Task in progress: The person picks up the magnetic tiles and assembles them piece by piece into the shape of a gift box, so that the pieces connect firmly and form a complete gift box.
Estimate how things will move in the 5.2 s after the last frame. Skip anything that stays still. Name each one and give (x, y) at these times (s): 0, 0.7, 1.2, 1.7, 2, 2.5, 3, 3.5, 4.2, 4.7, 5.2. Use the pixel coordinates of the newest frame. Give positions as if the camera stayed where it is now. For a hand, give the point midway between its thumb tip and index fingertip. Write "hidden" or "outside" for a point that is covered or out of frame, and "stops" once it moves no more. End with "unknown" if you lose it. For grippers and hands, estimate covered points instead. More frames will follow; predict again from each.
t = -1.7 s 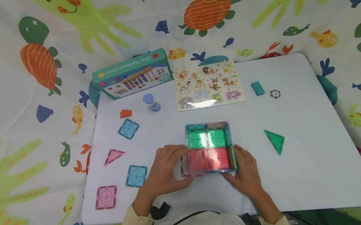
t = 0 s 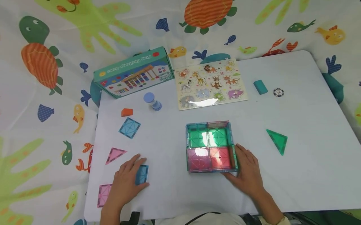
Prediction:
blue square magnetic tile: (140, 174) (146, 171) (187, 136) (196, 135) stops
blue square magnetic tile: (130, 128) (130, 128) (130, 128) (130, 128) (130, 128) (130, 128) (130, 128) (130, 128) (130, 128) (144, 136) (197, 134)
left hand: (145, 172) (146, 171) (186, 137) (195, 137) (196, 137) (194, 136) (194, 133) (159, 136) (125, 130) (138, 135) (191, 137)

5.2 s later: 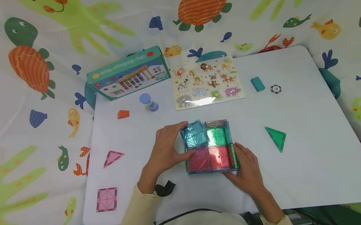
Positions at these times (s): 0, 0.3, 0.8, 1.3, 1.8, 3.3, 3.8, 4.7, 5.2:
blue square magnetic tile: (195, 134) (216, 133) (217, 133) stops
pink square magnetic tile: (107, 199) (107, 199) (107, 199) (107, 199) (107, 199) (107, 199) (107, 199) (123, 173) (216, 159)
left hand: (188, 138) (210, 135) (213, 135) (213, 134) (211, 136) (208, 139) (156, 143) (122, 170) (215, 158)

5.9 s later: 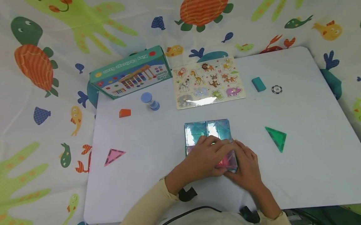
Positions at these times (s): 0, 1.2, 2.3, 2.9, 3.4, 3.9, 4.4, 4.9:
pink triangular magnetic tile: (114, 156) (114, 156) (114, 156) (114, 156) (119, 152) (126, 150) (188, 143) (199, 144)
left hand: (228, 158) (183, 145) (185, 145) (184, 145) (117, 148) (121, 151) (184, 140) (196, 141)

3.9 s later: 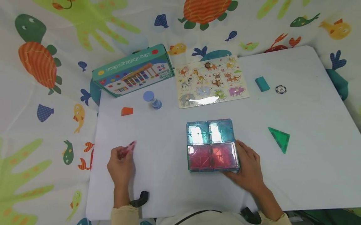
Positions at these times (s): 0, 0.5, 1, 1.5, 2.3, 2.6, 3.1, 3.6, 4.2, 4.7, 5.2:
pink triangular magnetic tile: (128, 149) (190, 143) (201, 143) (200, 144) (198, 142) (198, 142) (198, 142) (200, 143) (197, 142) (173, 141) (175, 145)
left hand: (123, 149) (185, 140) (198, 140) (198, 140) (135, 120) (126, 122) (175, 146) (197, 142) (191, 142) (167, 144) (171, 147)

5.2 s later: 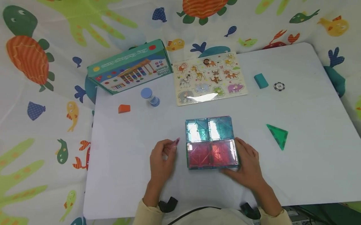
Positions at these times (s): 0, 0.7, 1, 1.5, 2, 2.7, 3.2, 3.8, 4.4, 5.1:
pink triangular magnetic tile: (174, 143) (167, 150) (167, 150) (167, 150) (167, 150) (173, 150) (165, 150) (161, 152) (196, 139) (197, 142)
left hand: (170, 145) (186, 143) (185, 142) (184, 142) (181, 142) (168, 152) (164, 151) (155, 156) (188, 141) (191, 143)
right hand: (224, 156) (231, 146) (231, 145) (231, 145) (232, 147) (225, 155) stops

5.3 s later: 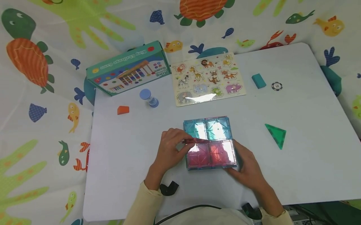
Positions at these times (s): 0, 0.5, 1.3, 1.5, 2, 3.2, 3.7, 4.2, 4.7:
green triangular magnetic tile: (277, 134) (277, 134) (274, 133) (253, 123) (211, 137) (214, 139) stops
left hand: (190, 142) (186, 160) (186, 157) (187, 157) (186, 157) (184, 157) (195, 154) (197, 151) (196, 140)
right hand: (224, 155) (266, 139) (277, 129) (257, 120) (208, 132) (210, 136) (215, 137) stops

